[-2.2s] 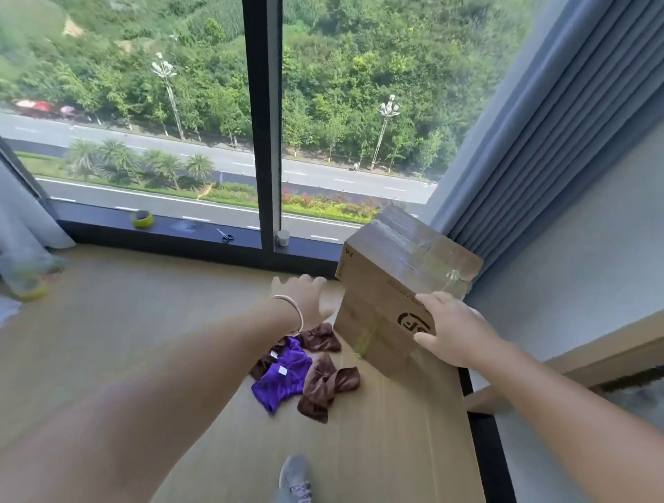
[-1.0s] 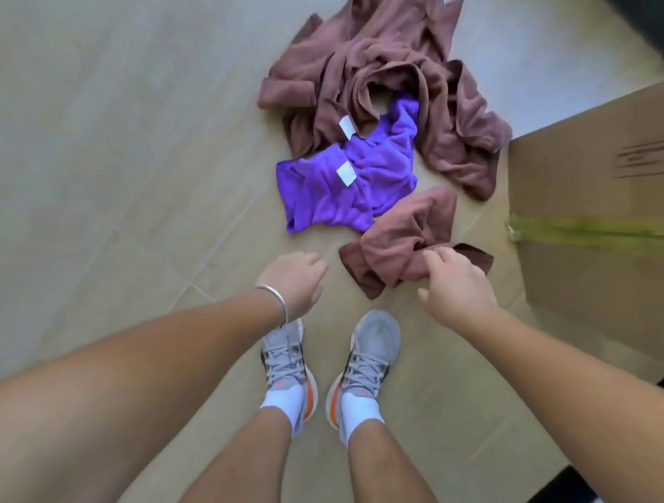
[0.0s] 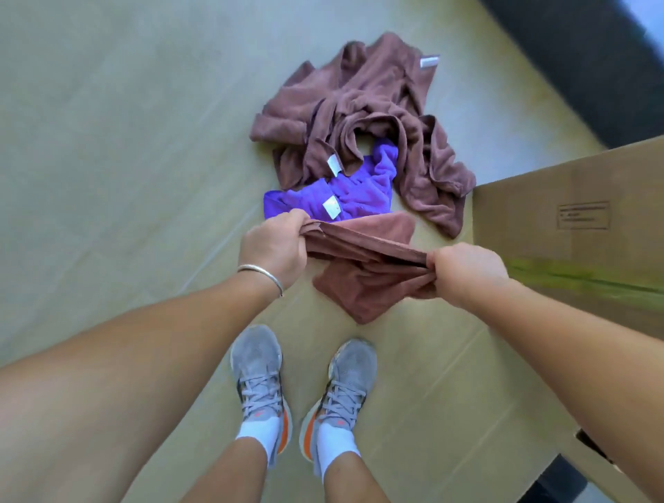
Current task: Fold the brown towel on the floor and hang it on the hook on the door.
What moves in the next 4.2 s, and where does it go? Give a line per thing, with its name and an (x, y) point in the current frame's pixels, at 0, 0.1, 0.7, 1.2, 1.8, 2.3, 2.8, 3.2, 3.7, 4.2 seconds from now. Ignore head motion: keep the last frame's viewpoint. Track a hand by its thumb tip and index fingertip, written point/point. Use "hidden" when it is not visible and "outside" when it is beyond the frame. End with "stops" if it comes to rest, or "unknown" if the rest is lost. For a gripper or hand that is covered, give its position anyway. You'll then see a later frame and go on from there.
brown towel: (365, 261) (345, 241) outside outside (75, 319) (89, 322) outside outside hidden hidden
left hand: (298, 232)/(305, 224) (246, 202)/(255, 188) unknown
right hand: (419, 281)/(430, 271) (413, 243)/(412, 244) unknown

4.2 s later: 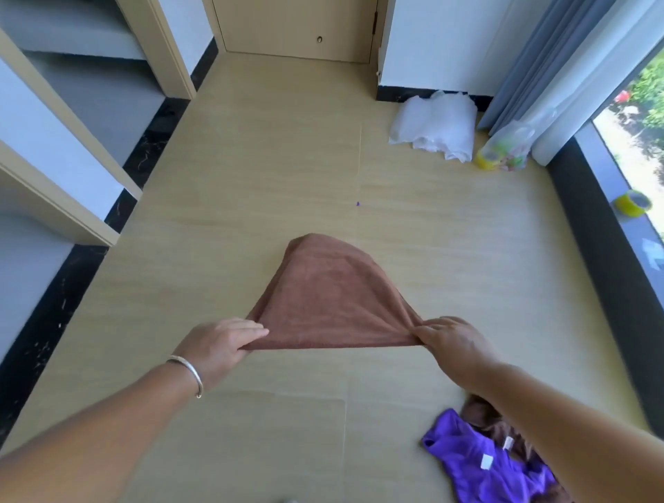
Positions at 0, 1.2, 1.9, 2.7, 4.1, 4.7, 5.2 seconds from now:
brown towel: (332, 299) (337, 386) (340, 389) (341, 416) hidden hidden hidden
left hand: (239, 366)/(262, 343) (304, 333)/(302, 334) (306, 423)/(311, 417) (269, 418)/(291, 400) unknown
right hand: (423, 341)/(414, 338) (386, 342)/(388, 343) (369, 431)/(361, 424) (405, 430)/(394, 424) unknown

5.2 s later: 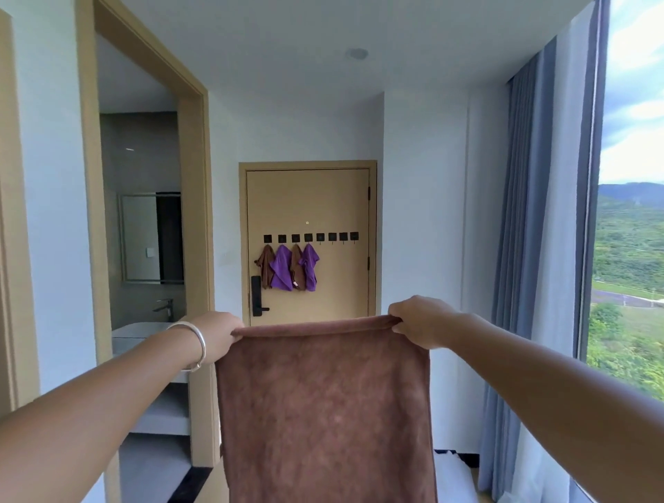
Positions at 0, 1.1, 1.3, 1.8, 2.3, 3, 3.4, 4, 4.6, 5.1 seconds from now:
brown towel: (326, 413) (298, 313) (293, 308) (305, 293) (310, 284) (308, 270) (315, 266) (317, 256) (318, 254) (319, 259)
left hand: (240, 325)/(235, 344) (261, 283)/(261, 292) (262, 282)/(261, 289) (275, 274)/(274, 280) (285, 268)/(288, 272) (289, 259)/(292, 261) (297, 255)/(301, 256) (307, 242)/(304, 246) (311, 245)/(314, 243) (316, 255)/(316, 256)
right hand: (393, 322)/(397, 325) (342, 280)/(343, 286) (336, 283)/(338, 289) (335, 272)/(335, 277) (336, 267)/(336, 272) (332, 257)/(327, 261) (334, 252)/(330, 255) (333, 243)/(327, 245) (329, 246)/(327, 243) (323, 255)/(322, 251)

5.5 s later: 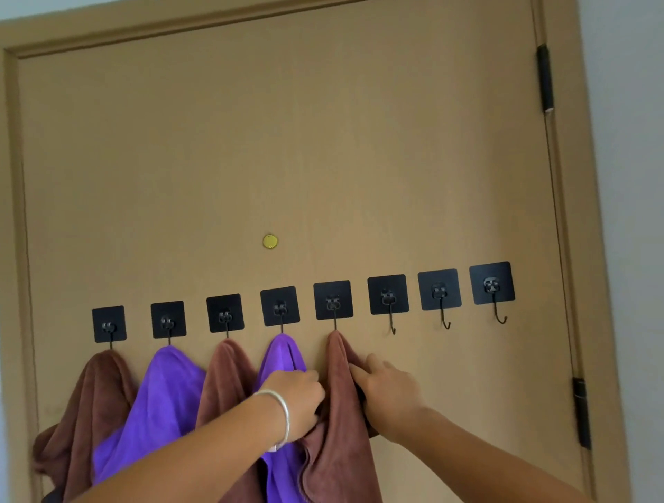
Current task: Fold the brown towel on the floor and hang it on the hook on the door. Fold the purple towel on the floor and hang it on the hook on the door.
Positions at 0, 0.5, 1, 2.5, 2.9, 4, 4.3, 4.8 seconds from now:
brown towel: (340, 425) (343, 454) (343, 454) hidden hidden hidden hidden hidden
left hand: (313, 403)/(309, 394) (394, 337)/(390, 332) (546, 415)/(549, 375) unknown
right hand: (356, 391)/(344, 360) (459, 375)/(441, 364) outside unknown

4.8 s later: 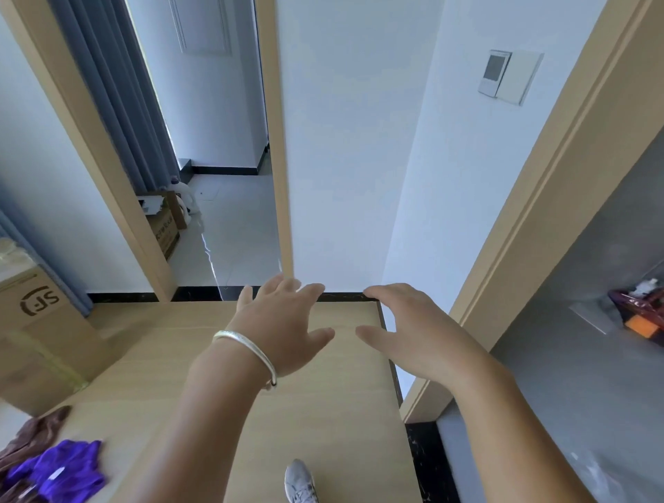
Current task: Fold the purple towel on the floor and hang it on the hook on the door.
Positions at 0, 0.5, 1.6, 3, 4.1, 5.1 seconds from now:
purple towel: (62, 472) (62, 472) (62, 472) (62, 472) (62, 476) outside
left hand: (333, 320)/(323, 279) (301, 202)/(295, 182) (110, 191)/(71, 178) outside (82, 479)/(75, 488) outside
right hand: (357, 321)/(361, 282) (319, 205)/(323, 186) (133, 185)/(112, 177) (7, 399)/outside (60, 465)/(35, 485) outside

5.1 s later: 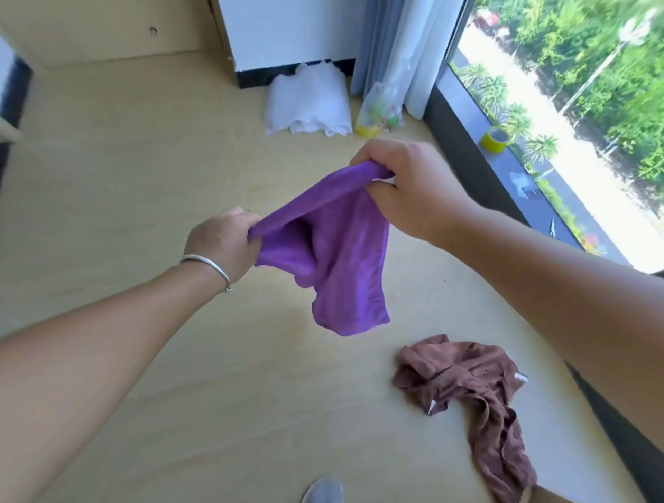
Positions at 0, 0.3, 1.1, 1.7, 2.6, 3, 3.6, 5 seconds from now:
purple towel: (337, 247) (274, 268) (289, 467) (232, 381) (261, 453) (283, 468) (295, 422) (288, 385)
left hand: (250, 231)/(256, 242) (161, 284)/(169, 281) outside (86, 355)/(108, 350) outside outside (243, 396)/(241, 378) (249, 432)/(251, 424)
right hand: (384, 187)/(356, 177) (375, 253)/(367, 251) outside (334, 291)/(325, 290) outside (352, 471)/(352, 477) (341, 383)/(335, 364) (333, 425)/(327, 411)

